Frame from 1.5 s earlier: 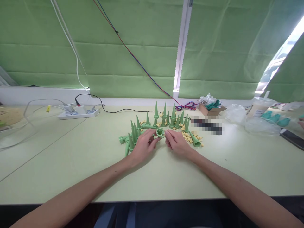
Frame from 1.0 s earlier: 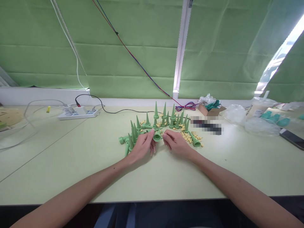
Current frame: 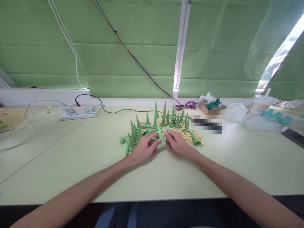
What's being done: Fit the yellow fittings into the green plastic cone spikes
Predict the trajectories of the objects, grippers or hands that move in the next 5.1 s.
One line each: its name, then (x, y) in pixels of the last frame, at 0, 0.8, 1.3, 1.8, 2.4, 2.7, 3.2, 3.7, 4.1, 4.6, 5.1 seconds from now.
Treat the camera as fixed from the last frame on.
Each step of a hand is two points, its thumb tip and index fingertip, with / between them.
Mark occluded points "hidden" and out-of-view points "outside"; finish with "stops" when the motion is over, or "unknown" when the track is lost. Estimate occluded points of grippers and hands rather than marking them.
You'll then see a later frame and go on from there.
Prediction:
left hand: (162, 140)/(159, 144) (161, 140)/(161, 140) (159, 134)/(156, 142) (161, 133)/(161, 144) (163, 140)/(157, 144) (163, 141)/(157, 141) (163, 141)/(160, 137) (158, 133)/(158, 142) (160, 134)/(161, 144) (161, 136)/(158, 144) (161, 138)/(158, 142)
right hand: (164, 132)/(170, 142) (163, 131)/(170, 143) (166, 129)/(168, 140) (164, 132)/(167, 142) (164, 132)/(169, 143) (165, 132)/(169, 146) (165, 132)/(170, 148) (166, 130)/(168, 142) stops

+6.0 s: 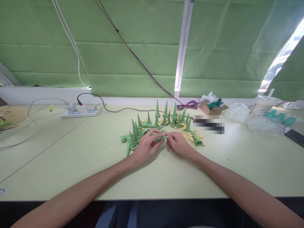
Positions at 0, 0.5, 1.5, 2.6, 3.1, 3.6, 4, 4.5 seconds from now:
left hand: (162, 141)/(166, 138) (160, 135)/(160, 138) (165, 140)/(157, 144) (160, 142)/(161, 143) (162, 135)/(162, 145) (165, 138)/(163, 145) (166, 141)/(160, 145) (163, 140)/(162, 140)
right hand: (165, 132)/(169, 148) (168, 127)/(169, 139) (166, 131)/(169, 145) (164, 134)/(171, 152) (166, 130)/(171, 144) (164, 133)/(170, 145) (163, 133)/(172, 149) (164, 132)/(172, 148)

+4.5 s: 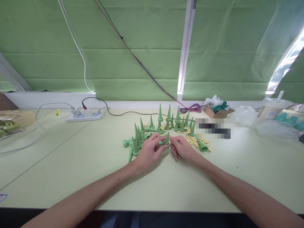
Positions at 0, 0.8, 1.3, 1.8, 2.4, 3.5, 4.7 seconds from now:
left hand: (167, 145)/(166, 145) (168, 140)/(165, 151) (168, 142)/(164, 151) (169, 145)/(162, 150) (170, 148)/(162, 153) (165, 137)/(164, 148) (167, 143)/(160, 151)
right hand: (168, 136)/(176, 153) (169, 136)/(172, 148) (169, 137)/(173, 147) (169, 136)/(174, 150) (169, 137)/(178, 151) (170, 134)/(173, 146) (168, 137)/(174, 154)

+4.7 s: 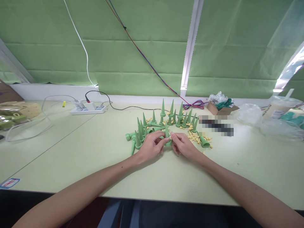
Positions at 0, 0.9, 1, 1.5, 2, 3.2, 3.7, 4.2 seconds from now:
left hand: (169, 138)/(162, 145) (170, 137)/(169, 141) (171, 136)/(169, 141) (172, 136)/(169, 142) (171, 135)/(165, 141) (169, 132)/(166, 146) stops
right hand: (170, 132)/(176, 149) (169, 132)/(177, 145) (169, 132)/(176, 145) (170, 132)/(176, 146) (170, 135)/(176, 145) (166, 142)/(175, 147) stops

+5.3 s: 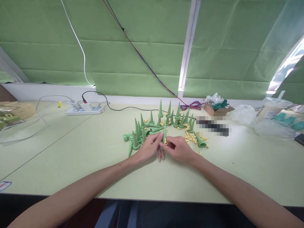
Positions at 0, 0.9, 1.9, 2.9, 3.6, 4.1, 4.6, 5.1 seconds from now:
green plastic cone spike: (164, 138) (164, 141) (163, 152) (167, 157) (165, 151) stops
small yellow fitting: (166, 142) (168, 145) (168, 151) (172, 155) (170, 149) stops
left hand: (167, 134)/(164, 146) (168, 139)/(166, 134) (168, 142)/(166, 150) (170, 148)/(167, 155) (166, 142)/(164, 149) (165, 139)/(164, 145) (163, 137)/(162, 145) (164, 138)/(160, 147)
right hand: (162, 144)/(173, 149) (170, 132)/(177, 141) (174, 136)/(163, 130) (173, 134)/(171, 138) (171, 133)/(169, 135) (166, 135)/(167, 138) stops

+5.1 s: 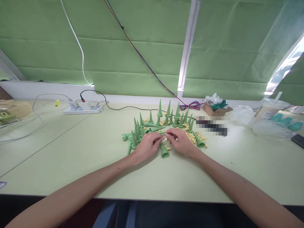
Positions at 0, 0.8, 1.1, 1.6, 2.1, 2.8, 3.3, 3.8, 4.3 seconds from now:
green plastic cone spike: (164, 151) (165, 152) (166, 156) (164, 148) (161, 143) (161, 142) (161, 141) (161, 138) (161, 137)
small yellow fitting: (169, 149) (170, 150) (172, 154) (168, 144) (165, 140) stops
left hand: (163, 137)/(159, 146) (170, 147)/(164, 151) (173, 152)/(167, 156) (166, 141)/(167, 143) (161, 137)/(163, 137) (161, 136)/(163, 136) (162, 136)/(164, 134) (162, 135)/(160, 121) (163, 134)/(163, 135)
right hand: (166, 134)/(165, 139) (169, 132)/(168, 137) (168, 133)/(168, 137) (169, 131)/(169, 135) (171, 130)/(173, 136) (168, 133)/(171, 139) stops

